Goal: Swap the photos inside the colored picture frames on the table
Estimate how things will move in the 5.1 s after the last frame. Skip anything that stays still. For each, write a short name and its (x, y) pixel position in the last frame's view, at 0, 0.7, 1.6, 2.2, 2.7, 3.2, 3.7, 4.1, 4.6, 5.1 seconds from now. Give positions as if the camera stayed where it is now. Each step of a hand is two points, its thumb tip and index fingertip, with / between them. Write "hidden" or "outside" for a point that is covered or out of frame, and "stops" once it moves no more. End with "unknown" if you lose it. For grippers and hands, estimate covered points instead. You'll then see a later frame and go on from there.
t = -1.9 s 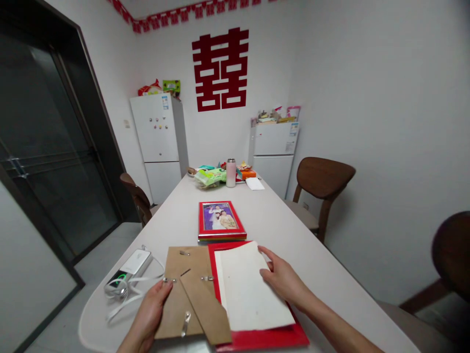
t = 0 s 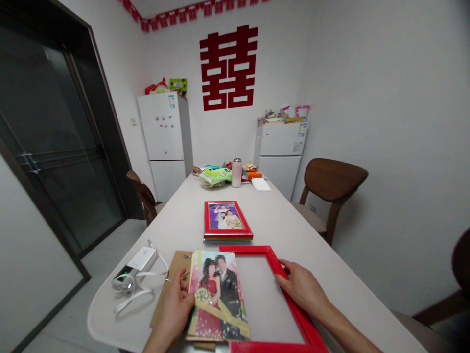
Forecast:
red picture frame: (258, 293) (257, 294) (260, 291) (262, 290) (262, 290) (262, 290) (262, 290) (262, 290) (258, 286) (262, 283)
brown backing board with stand: (176, 288) (176, 288) (176, 288) (176, 288) (176, 288) (185, 287) (228, 283) (262, 287) (261, 281) (266, 279)
photo of couple in red dress and dark suit: (216, 294) (218, 289) (271, 291) (261, 286) (262, 289) (261, 289) (261, 289) hidden hidden hidden
left hand: (193, 292)/(188, 270) (221, 343)/(227, 297) (233, 303)/(226, 277) (243, 337)/(245, 303) (216, 336)/(220, 301) (173, 327)/(177, 300) (220, 326)/(218, 289) (249, 332)/(249, 302) (257, 334)/(252, 304) (263, 352)/(255, 322)
right hand: (280, 271)/(275, 262) (229, 272)/(223, 271) (282, 271)/(270, 250) (269, 263)/(261, 254) (260, 269)/(258, 252) (195, 319)/(193, 281) (260, 309)/(241, 275) (292, 317)/(272, 292) (287, 316)/(269, 295) (278, 272)/(272, 276)

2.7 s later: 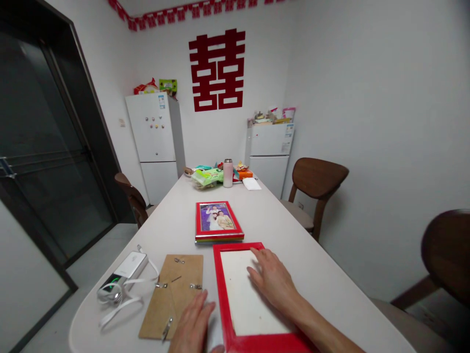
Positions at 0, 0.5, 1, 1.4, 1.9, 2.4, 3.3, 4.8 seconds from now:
brown backing board with stand: (176, 293) (174, 294) (215, 288) (251, 288) (250, 283) (255, 280) (251, 280) (249, 293)
left hand: (208, 341)/(212, 305) (164, 336)/(168, 307) (212, 331)/(209, 293) (241, 334)/(241, 303) (249, 335)/(243, 305) (255, 352)/(247, 323) (252, 349)/(244, 312) outside/(244, 337)
right hand: (251, 269)/(249, 252) (186, 326)/(184, 286) (250, 310)/(232, 277) (282, 315)/(263, 292) (277, 314)/(260, 294) (269, 271)/(263, 275) (264, 328)/(252, 325) (230, 285)/(231, 292)

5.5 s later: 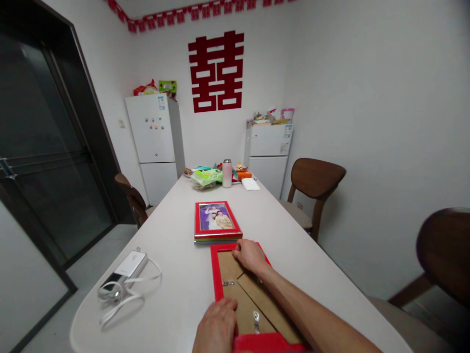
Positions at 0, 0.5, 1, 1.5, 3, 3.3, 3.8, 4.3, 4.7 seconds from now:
red picture frame: (248, 291) (255, 272) (291, 253) (295, 257) (295, 261) stops
brown backing board with stand: (248, 289) (254, 271) hidden hidden hidden hidden hidden hidden hidden
photo of couple in red dress and dark suit: hidden hidden (292, 250) (295, 255) (295, 259) stops
red picture frame: (216, 219) (216, 219) (216, 219) (216, 219) (235, 253) (233, 295) (231, 293) stops
brown backing board with stand: hidden hidden hidden hidden (239, 259) (233, 292) (231, 291) stops
left hand: outside/(239, 306) (269, 335)/(259, 313) (297, 283)/(271, 251) (286, 283)/(276, 259) (229, 291)/(229, 265) (254, 352)/(265, 316) outside/(239, 303) (215, 314)/(206, 280) (214, 314)/(203, 275)
right hand: (237, 249)/(238, 253) (279, 252)/(271, 250) unknown

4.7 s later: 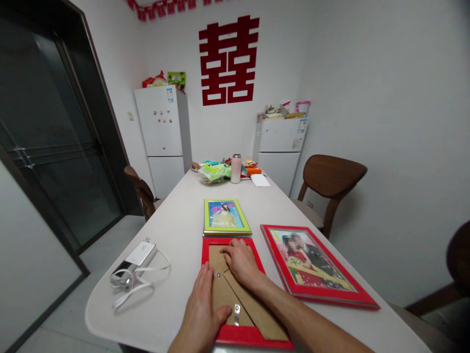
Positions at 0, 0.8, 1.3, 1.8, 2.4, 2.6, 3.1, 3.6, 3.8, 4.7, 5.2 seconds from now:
red picture frame: (239, 287) (239, 287) (239, 287) (239, 287) (239, 287) (239, 287) (239, 287) (242, 285) (241, 286) (245, 284) (251, 281)
brown backing board with stand: (239, 286) (239, 286) (239, 286) (239, 286) (242, 286) (240, 282) (230, 272) (185, 280) (185, 284) (182, 280) (175, 280)
purple wedding photo with cream back: (232, 210) (232, 210) (232, 210) (232, 210) (232, 210) (232, 210) (232, 210) (232, 210) (232, 210) (245, 282) (251, 278)
left hand: (223, 307)/(211, 269) (221, 302)/(211, 265) (218, 298)/(209, 266) (216, 298)/(211, 266) (215, 295)/(211, 267) (215, 294)/(211, 267) (210, 267)/(210, 270) (168, 273)/(168, 276) (168, 275)/(166, 271) (180, 291)/(176, 273) (253, 310)/(237, 266)
right hand: (226, 252)/(223, 251) (223, 275)/(212, 276) (242, 297)/(227, 299) (248, 318)/(238, 326) (241, 301)/(239, 285) (247, 303)/(240, 279) (245, 287)/(238, 270) (265, 283)/(259, 266) (265, 280)/(258, 264) (270, 275)/(264, 248) (271, 265)/(273, 244)

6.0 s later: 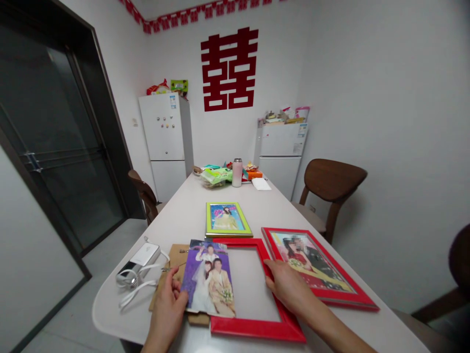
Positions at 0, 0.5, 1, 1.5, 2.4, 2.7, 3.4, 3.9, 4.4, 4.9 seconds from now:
brown backing board with stand: (180, 277) (180, 277) (180, 277) (180, 277) (180, 277) (180, 277) (181, 278) (182, 271) (241, 281) (245, 275)
purple wedding photo with cream back: (209, 278) (208, 280) (208, 278) (213, 260) (246, 279) (245, 280) (247, 283) (247, 283) (247, 283) hidden
left hand: (184, 288)/(180, 269) (182, 291)/(182, 276) (186, 296)/(188, 279) (205, 294)/(215, 266) (226, 308)/(219, 278) (226, 315)/(222, 280) (172, 315)/(168, 288) (173, 309)/(174, 277) (235, 333)/(230, 288) (243, 318)/(238, 285)
right hand: (271, 275)/(265, 269) (258, 272)/(251, 258) (227, 271)/(225, 260) (227, 249)/(221, 242) (256, 259)/(247, 251) (255, 260)/(255, 258) (187, 320)/(192, 280) (196, 295)/(190, 260) (267, 304)/(254, 281) (272, 309)/(261, 287)

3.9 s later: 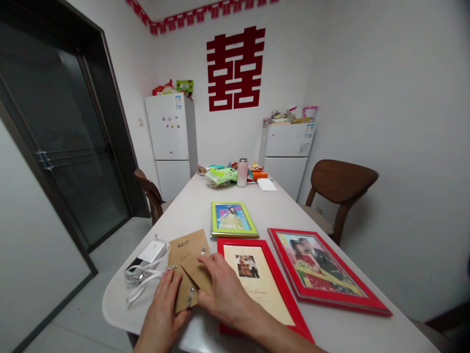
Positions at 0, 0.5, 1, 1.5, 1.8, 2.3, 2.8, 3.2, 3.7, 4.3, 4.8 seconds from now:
red picture frame: (255, 285) (255, 285) (253, 279) stops
brown backing board with stand: (191, 268) (251, 280) (254, 274) (253, 274) (253, 272) (253, 274) (254, 274) (255, 274) (255, 272) (255, 274) (253, 275)
left hand: (180, 305)/(181, 274) (242, 331)/(237, 287) (251, 317)/(245, 284) (243, 310)/(242, 291) (258, 335)/(242, 292) (256, 338)/(245, 293) (258, 334)/(242, 286) (257, 335)/(245, 302) (256, 336)/(244, 310) (252, 336)/(243, 314) (253, 337)/(243, 316)
right hand: (204, 293)/(198, 258) (275, 304)/(262, 281) (281, 310)/(269, 287) (277, 309)/(265, 286) (269, 286)/(261, 275) (263, 275)/(262, 269) (268, 274)/(267, 274) (279, 274)/(272, 275) (267, 316)/(254, 317) (237, 273)/(233, 276) (237, 265)/(231, 266)

